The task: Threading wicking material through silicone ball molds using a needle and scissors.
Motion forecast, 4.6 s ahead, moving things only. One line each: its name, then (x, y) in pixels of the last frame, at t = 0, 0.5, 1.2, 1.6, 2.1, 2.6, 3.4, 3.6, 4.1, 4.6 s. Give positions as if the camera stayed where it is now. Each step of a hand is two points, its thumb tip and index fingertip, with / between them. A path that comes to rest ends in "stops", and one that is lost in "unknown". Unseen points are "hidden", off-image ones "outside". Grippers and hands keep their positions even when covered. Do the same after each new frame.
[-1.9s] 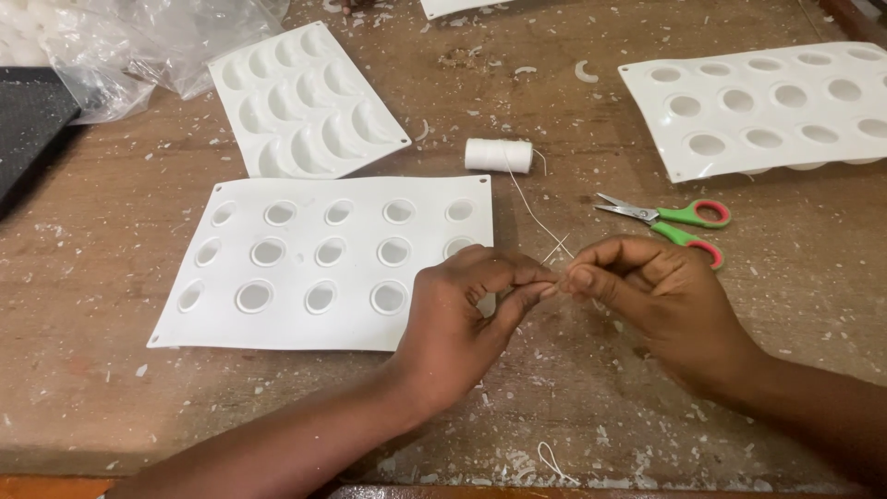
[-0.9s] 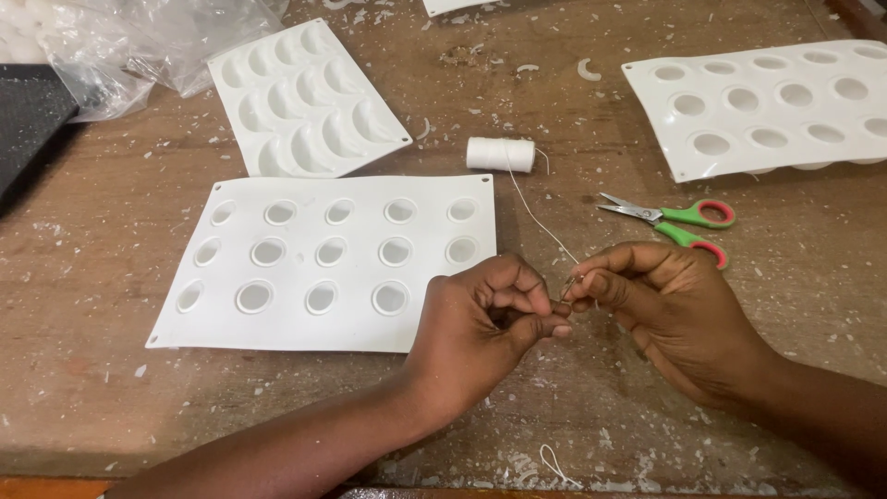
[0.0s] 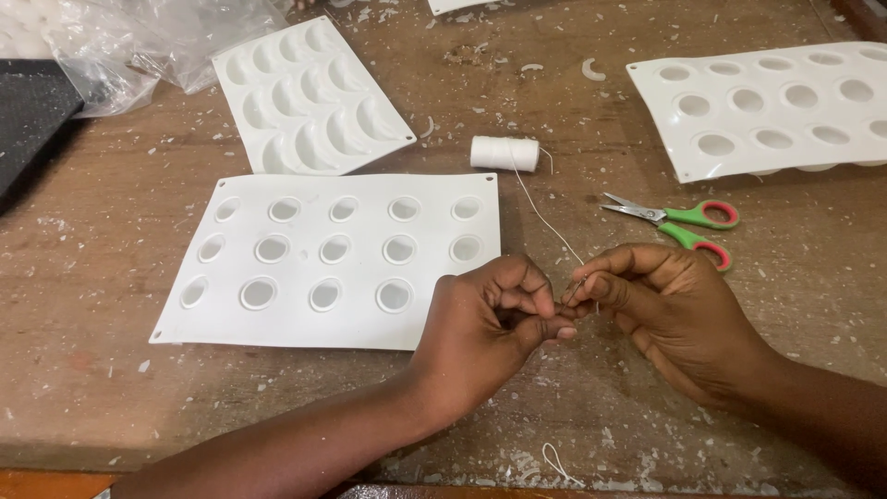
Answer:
long metal needle: (571, 292) (571, 295) (563, 334) (569, 337) (568, 347) (571, 348) (568, 348) (565, 348) (569, 335) (558, 308)
white wick string: (549, 227) (550, 228) (548, 232) (548, 232) (556, 230) (556, 231) (553, 238) (553, 238) (550, 238) (550, 246)
left hand: (549, 321)/(545, 317) (551, 320)/(546, 318) (571, 317)/(555, 308) (568, 316)/(573, 293) (573, 324)/(574, 297) (567, 322)/(568, 306) (564, 320)/(542, 292) (549, 317)/(536, 290) (532, 286)/(534, 274) (527, 279)/(537, 265)
right hand: (602, 282)/(583, 280) (605, 282)/(586, 281) (599, 286)/(586, 293) (587, 297)/(579, 309) (590, 298)/(578, 312) (580, 300)/(574, 317) (570, 316)/(560, 317) (571, 316)/(561, 317) (572, 313)/(562, 302) (593, 304)/(579, 300)

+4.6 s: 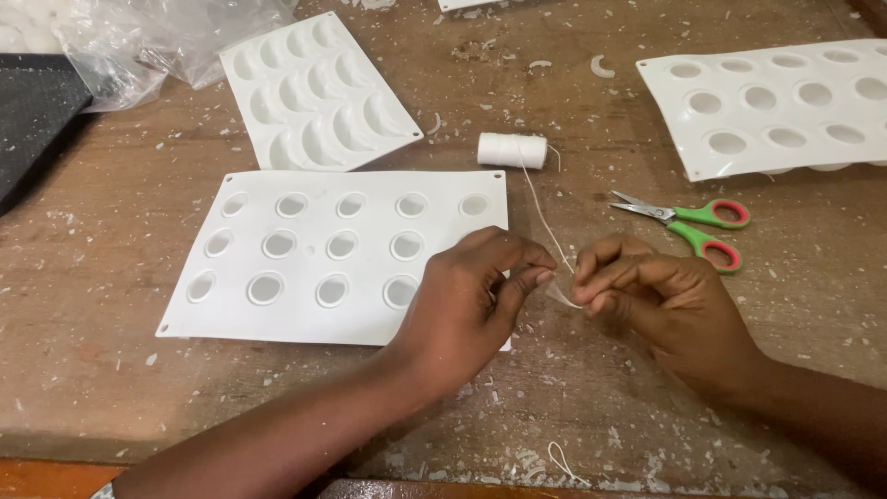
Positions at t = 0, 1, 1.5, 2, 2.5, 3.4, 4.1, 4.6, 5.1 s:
white silicone ball mold: (341, 251) (336, 260) (320, 241) (312, 238) (311, 239) (336, 240) (354, 246) (345, 243) (349, 239)
long metal needle: (560, 304) (539, 255) (484, 192) (472, 194) (473, 198) (485, 213) (442, 204) hidden hidden
white wick string: (553, 241) (549, 247) (545, 264) (540, 264) (545, 267) (559, 275) (535, 294) (541, 287) (541, 287)
left hand: (529, 274)/(539, 260) (490, 243)/(464, 227) (432, 203)/(444, 185) (414, 199)/(430, 169) (414, 202)/(430, 164) (449, 223)/(436, 176) (482, 241)/(463, 221) (484, 259)/(472, 209) (475, 246)/(467, 213)
right hand: (596, 300)/(582, 296) (576, 305)/(550, 291) (519, 208)/(475, 182) (521, 212)/(468, 187) (524, 215)/(473, 192) (514, 227)/(468, 205) (502, 238)/(490, 233) (525, 198)/(489, 185) (518, 237)/(492, 187)

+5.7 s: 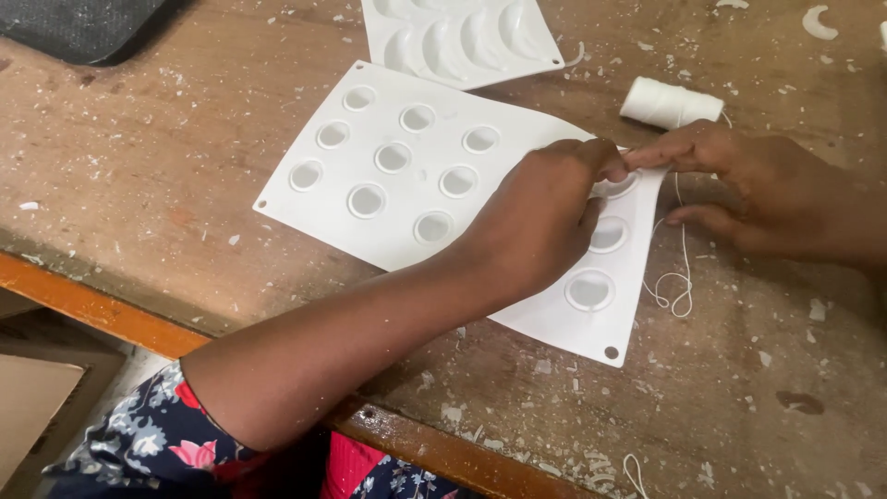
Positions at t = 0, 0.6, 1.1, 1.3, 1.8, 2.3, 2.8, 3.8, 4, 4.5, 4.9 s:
white silicone ball mold: (459, 187) (470, 186) (467, 187) (469, 186) (469, 184) (480, 177) (475, 205) (485, 189) (485, 189) (471, 219) (449, 207)
long metal needle: hidden hidden (611, 193) (613, 185) (603, 166) (599, 154) (595, 141) (556, 102) (625, 103) (672, 195) (658, 168)
white wick string: (675, 286) (675, 286) (675, 286) (675, 286) (675, 286) (675, 286) (687, 264) (735, 244) (756, 254) (760, 321) (760, 321)
left hand: (599, 198)/(615, 174) (578, 196)/(595, 190) (598, 198)/(606, 184) (601, 197)/(609, 179) (600, 180)/(610, 163) (614, 174)/(613, 166) (559, 114)/(557, 126) (561, 108)/(553, 117) (584, 137)/(596, 139) (696, 255)/(625, 204) (633, 186)/(598, 192)
right hand: (673, 226)/(640, 164) (673, 231)/(689, 219) (662, 218)/(666, 204) (651, 208)/(652, 210) (663, 188)/(649, 184) (652, 196)/(636, 153) (643, 200)/(635, 166) (729, 164)/(730, 152) (841, 188)/(876, 190) outside outside

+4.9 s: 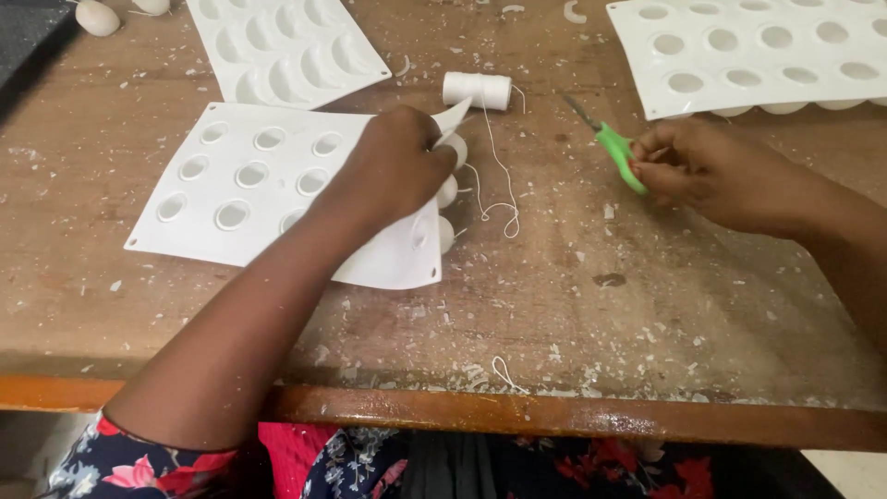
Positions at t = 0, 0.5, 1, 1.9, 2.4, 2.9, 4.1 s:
green and red scissors: (613, 144) (557, 178) (509, 199) (499, 199) (635, 136) (648, 169) (602, 121)
long metal needle: (466, 136) (445, 113) (452, 117) (463, 124) (456, 120) hidden (450, 127)
white wick string: (507, 205) (507, 205) (507, 205) (507, 205) (507, 205) (507, 205) (471, 148)
left hand: (452, 152)/(435, 165) (443, 162)/(421, 163) (450, 162)/(433, 158) (455, 171)/(442, 165) (457, 139)/(439, 157) (483, 202)/(483, 148) (468, 165)/(459, 129)
right hand: (637, 187)/(647, 184) (559, 200)/(543, 232) (539, 178)/(507, 275) (522, 191)/(526, 258) (641, 184)/(678, 182) (681, 196)/(686, 200) (496, 144)/(495, 148)

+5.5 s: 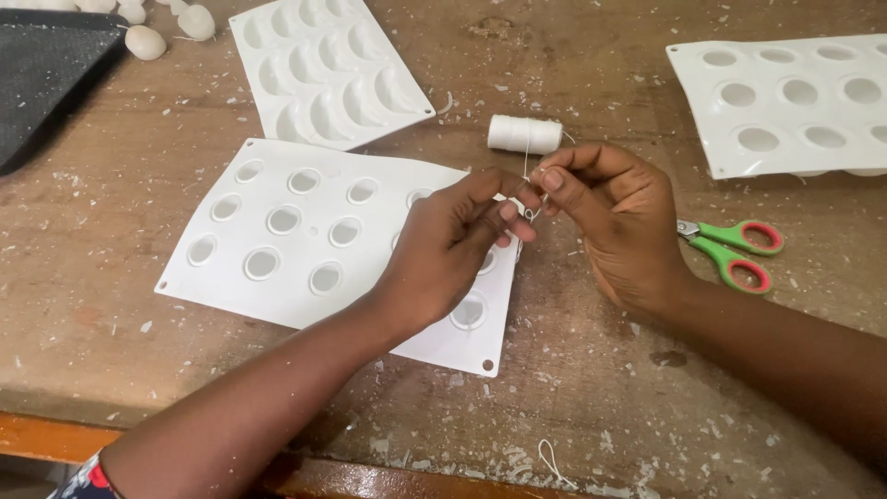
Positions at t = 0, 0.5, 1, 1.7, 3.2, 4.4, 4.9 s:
long metal needle: (510, 202) (492, 229) (505, 237) (526, 249) (512, 246) (504, 267) (505, 263)
white wick string: (535, 211) (533, 203) (537, 221) (540, 232) (541, 235) (546, 240) (548, 240)
left hand: (515, 204)/(534, 206) (529, 221)/(539, 206) (511, 189)/(523, 173) (523, 202)/(531, 203) (520, 202)/(521, 209) (523, 201)/(535, 225) (524, 203)/(535, 227)
right hand: (555, 179)/(548, 168) (553, 179)/(550, 173) (560, 176)/(553, 174) (550, 191)/(543, 180) (547, 202)/(535, 194) stops

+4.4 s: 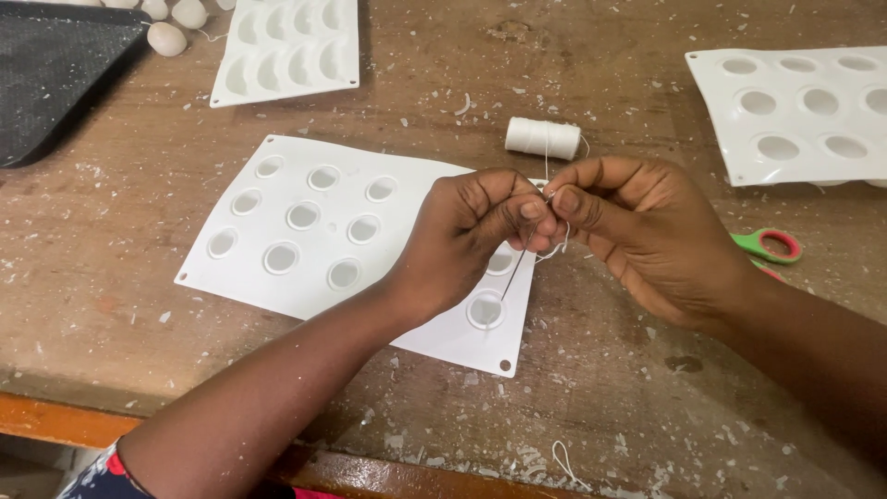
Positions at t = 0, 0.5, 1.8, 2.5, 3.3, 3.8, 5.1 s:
long metal needle: (516, 268) (517, 264) (516, 260) (517, 257) (549, 263) (561, 249) (546, 258)
left hand: (537, 202)/(548, 226) (538, 203)/(548, 228) (540, 202)/(548, 232) (540, 203)/(548, 234) (539, 210)/(543, 188) (540, 213)/(543, 192) (527, 211)/(518, 189)
right hand: (571, 198)/(548, 195) (567, 203)/(545, 200) (563, 203)/(548, 205) (562, 206)/(549, 209) (565, 196)/(543, 198) (566, 201)/(554, 205) (552, 214)/(556, 195)

